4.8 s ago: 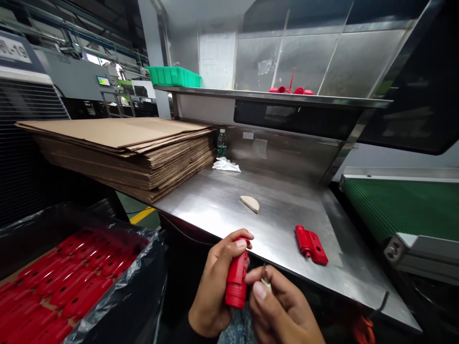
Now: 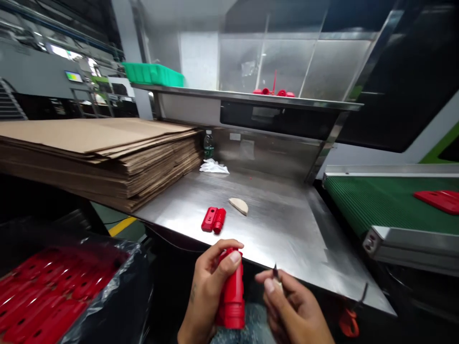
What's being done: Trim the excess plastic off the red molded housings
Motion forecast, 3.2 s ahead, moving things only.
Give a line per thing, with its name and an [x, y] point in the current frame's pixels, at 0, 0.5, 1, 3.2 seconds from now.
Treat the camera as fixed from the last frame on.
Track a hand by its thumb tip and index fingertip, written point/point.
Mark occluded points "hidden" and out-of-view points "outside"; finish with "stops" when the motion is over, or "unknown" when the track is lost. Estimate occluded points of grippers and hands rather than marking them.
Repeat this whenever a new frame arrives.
red molded housing: [231, 290] [200, 272] [191, 266] [204, 264]
trimming knife with pale handle: [278, 284] [277, 226] stops
left hand: [238, 253]/[241, 250] [210, 249]/[211, 246] [174, 243]/[193, 233] [178, 242]/[208, 231]
right hand: [264, 265]/[259, 271] [248, 247]/[251, 231] [237, 217]/[239, 220] unknown

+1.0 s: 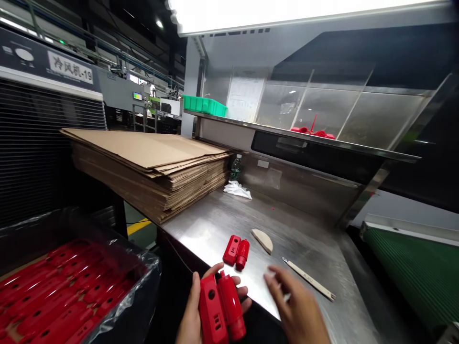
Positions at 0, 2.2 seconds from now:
red molded housing: [221, 308] [244, 315]
left hand: [207, 272]/[224, 264] [220, 278]/[247, 271]

